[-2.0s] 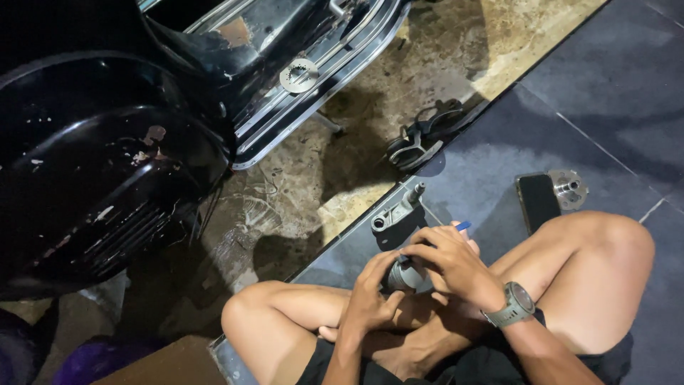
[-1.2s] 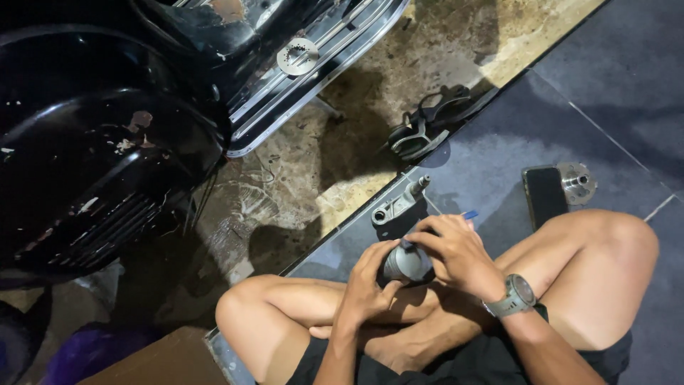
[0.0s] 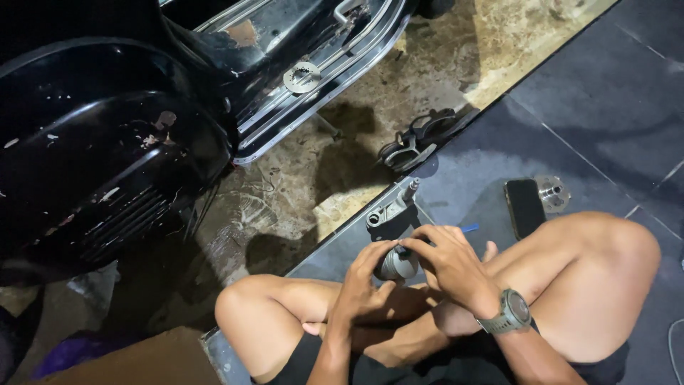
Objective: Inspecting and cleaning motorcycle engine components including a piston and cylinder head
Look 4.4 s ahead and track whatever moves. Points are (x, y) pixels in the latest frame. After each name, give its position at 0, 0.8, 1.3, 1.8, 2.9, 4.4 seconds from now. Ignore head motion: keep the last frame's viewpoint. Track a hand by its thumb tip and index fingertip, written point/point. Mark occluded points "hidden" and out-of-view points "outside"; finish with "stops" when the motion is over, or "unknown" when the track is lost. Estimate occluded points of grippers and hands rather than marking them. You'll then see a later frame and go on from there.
left hand: (392, 282)/(397, 243) (395, 278)/(396, 241) stops

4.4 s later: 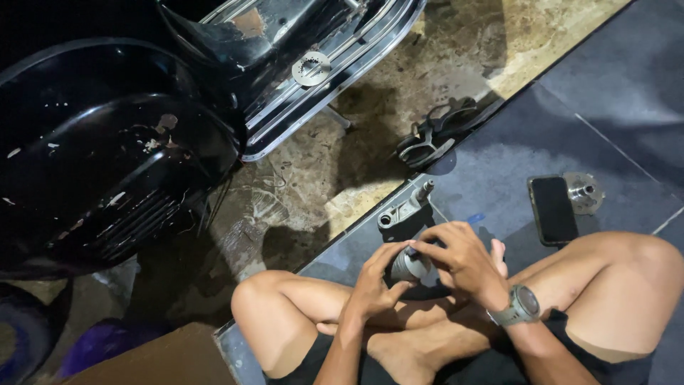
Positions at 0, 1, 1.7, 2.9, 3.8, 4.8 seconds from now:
thin blue-handled scraping tool: (445, 234) (446, 235) (448, 237) (531, 194) (445, 227) (451, 245)
right hand: (447, 266)/(414, 244) (447, 261)/(416, 244) (436, 254)/(418, 250) (530, 199)/(537, 197) (448, 231)/(444, 221) (421, 249)/(414, 241)

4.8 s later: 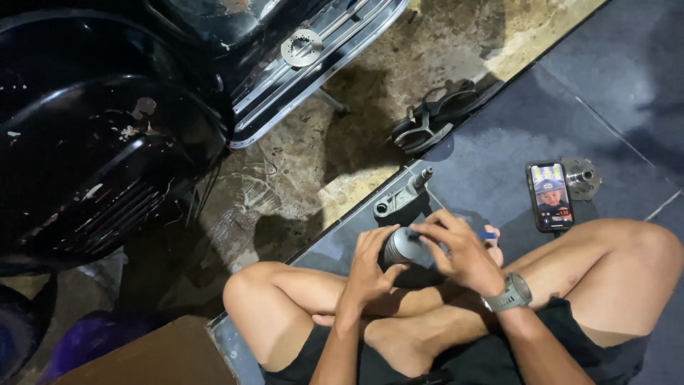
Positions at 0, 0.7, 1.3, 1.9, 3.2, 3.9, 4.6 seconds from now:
grey metal piston: (402, 246) (397, 244) (400, 246) (399, 245) (400, 245) (398, 234) (397, 229)
thin blue-handled scraping tool: (451, 234) (438, 240) (441, 234) (441, 235) (447, 232) (446, 233) (438, 234)
left hand: (406, 268)/(399, 225) (399, 267)/(392, 227) (399, 267)/(395, 232) (398, 266)/(394, 231) (398, 265)/(395, 229) (398, 255)/(388, 224) (403, 253)/(390, 224)
right hand: (419, 238)/(413, 230) (417, 241)/(407, 232) (420, 243)/(411, 240) (422, 248)/(420, 251) (430, 247)/(425, 247) (421, 239)/(419, 235) (413, 235)/(409, 229)

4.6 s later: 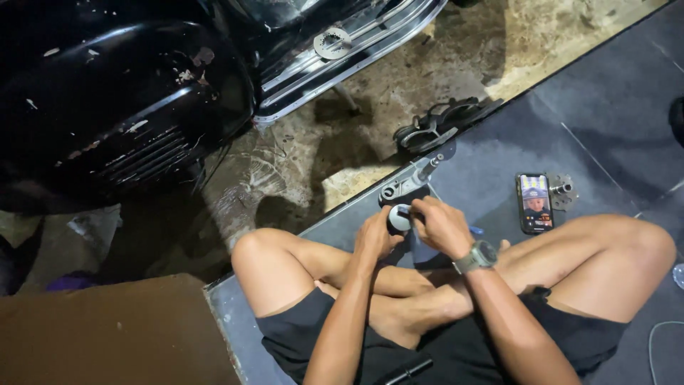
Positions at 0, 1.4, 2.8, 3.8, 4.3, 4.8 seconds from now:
grey metal piston: (400, 218) (401, 220) (402, 221) (402, 221) (368, 233) (314, 218)
thin blue-handled scraping tool: (439, 221) (441, 220) (445, 218) (445, 221) (412, 211) (358, 197)
left hand: (403, 240)/(393, 212) (404, 239)/(394, 211) (402, 241)/(392, 211) (403, 241)/(392, 210) (381, 249)/(352, 218) (325, 236)/(300, 201)
right hand: (416, 221)/(413, 215) (417, 212)/(415, 209) (421, 212)/(419, 211) (422, 215)/(417, 213) (388, 220)/(381, 216) (330, 206)/(327, 204)

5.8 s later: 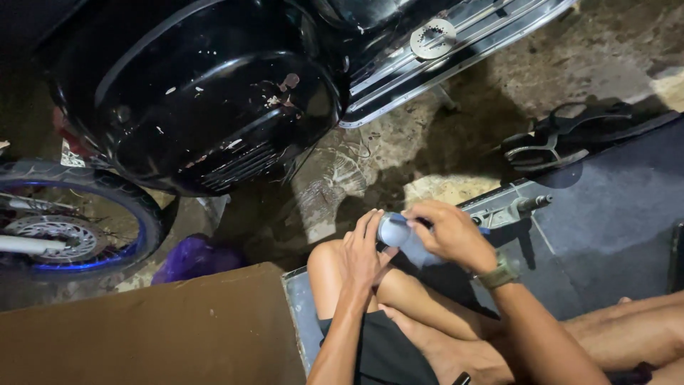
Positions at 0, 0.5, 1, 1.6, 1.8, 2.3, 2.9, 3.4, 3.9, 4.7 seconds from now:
right hand: (410, 224)/(409, 221) (419, 222)/(416, 218) (419, 227)/(415, 222) (407, 227)/(405, 222) (418, 226)/(414, 221) (411, 227)/(409, 225) (418, 228)/(416, 225) (422, 227)/(419, 223) (412, 234)/(408, 234) (407, 239)/(405, 238)

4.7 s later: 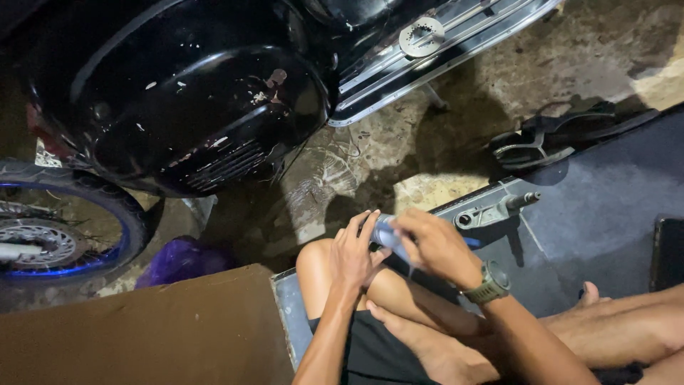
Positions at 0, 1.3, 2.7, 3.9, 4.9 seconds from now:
thin blue-handled scraping tool: (430, 234) (425, 239) (426, 235) (444, 225) (429, 234)
right hand: (398, 237)/(396, 236) (397, 246)/(397, 241) (400, 245)/(403, 243) (418, 230)/(416, 229) (400, 246)/(405, 245)

